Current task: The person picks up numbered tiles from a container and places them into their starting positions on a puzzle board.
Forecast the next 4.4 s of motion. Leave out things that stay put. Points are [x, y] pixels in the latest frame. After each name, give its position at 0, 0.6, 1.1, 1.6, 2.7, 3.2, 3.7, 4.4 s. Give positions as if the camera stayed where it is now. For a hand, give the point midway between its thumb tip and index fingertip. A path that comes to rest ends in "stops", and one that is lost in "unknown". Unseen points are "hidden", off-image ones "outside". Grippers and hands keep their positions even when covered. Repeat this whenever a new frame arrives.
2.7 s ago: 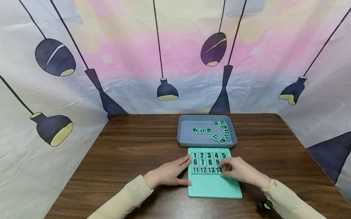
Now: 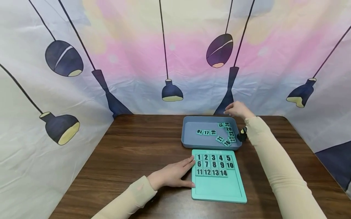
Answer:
green number 15 tile: [221, 125] [221, 125] [218, 126] [217, 128] [224, 120] [232, 127] [233, 147] [234, 173]
right hand: [221, 111] [215, 123] [212, 125] [213, 130] [223, 117] [230, 123] [231, 143] [231, 170]

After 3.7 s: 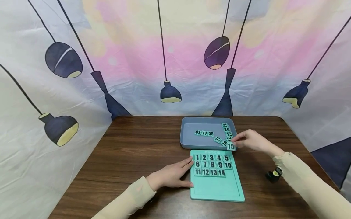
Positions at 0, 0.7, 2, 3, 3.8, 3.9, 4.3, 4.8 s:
green number 15 tile: [231, 147] [232, 172] stops
right hand: [229, 143] [228, 169] [224, 174] [218, 131] [207, 115] [205, 116] [203, 116] [208, 122]

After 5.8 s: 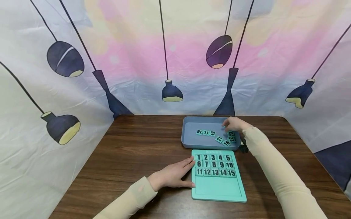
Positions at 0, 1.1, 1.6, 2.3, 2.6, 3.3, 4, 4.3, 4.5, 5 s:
green number 16 tile: [227, 143] [227, 143] [227, 143] [227, 143] [227, 143] [225, 142] [217, 146] [211, 172] [208, 184] [200, 179]
right hand: [219, 129] [219, 125] [221, 132] [203, 132] [205, 133] [221, 143] [212, 149] [206, 173] [202, 186] [193, 182]

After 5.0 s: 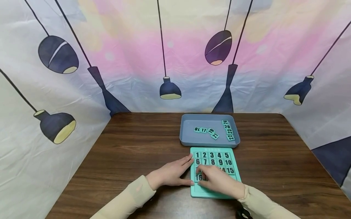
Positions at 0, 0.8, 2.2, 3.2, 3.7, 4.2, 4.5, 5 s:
green number 17 tile: [203, 130] [203, 130] [207, 130] [214, 176] [207, 175] [207, 178] stops
right hand: [192, 180] [200, 114] [203, 131] [209, 178] [201, 177] [201, 180] [200, 181] [193, 138]

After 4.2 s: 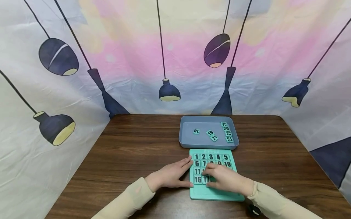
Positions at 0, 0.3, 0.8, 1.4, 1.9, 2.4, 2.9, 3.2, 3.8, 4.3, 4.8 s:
green number 18 tile: [196, 131] [196, 131] [196, 131] [196, 131] [196, 132] [203, 128] [220, 150] [225, 174] [222, 183] [215, 180] [214, 180]
right hand: [200, 182] [199, 182] [192, 140] [192, 130] [192, 133] [199, 129] [215, 152] [220, 175] [216, 186] [210, 183] [210, 178]

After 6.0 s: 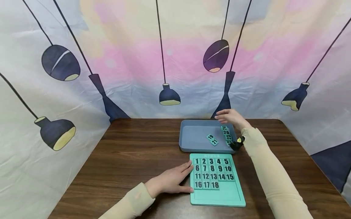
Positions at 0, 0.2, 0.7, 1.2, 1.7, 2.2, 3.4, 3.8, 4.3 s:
green number 19 tile: [211, 137] [211, 137] [211, 137] [209, 138] [208, 137] [208, 133] [221, 152] [230, 175] [231, 187]
right hand: [212, 116] [210, 119] [204, 132] [204, 138] [203, 138] [204, 132] [218, 150] [225, 173] [226, 185]

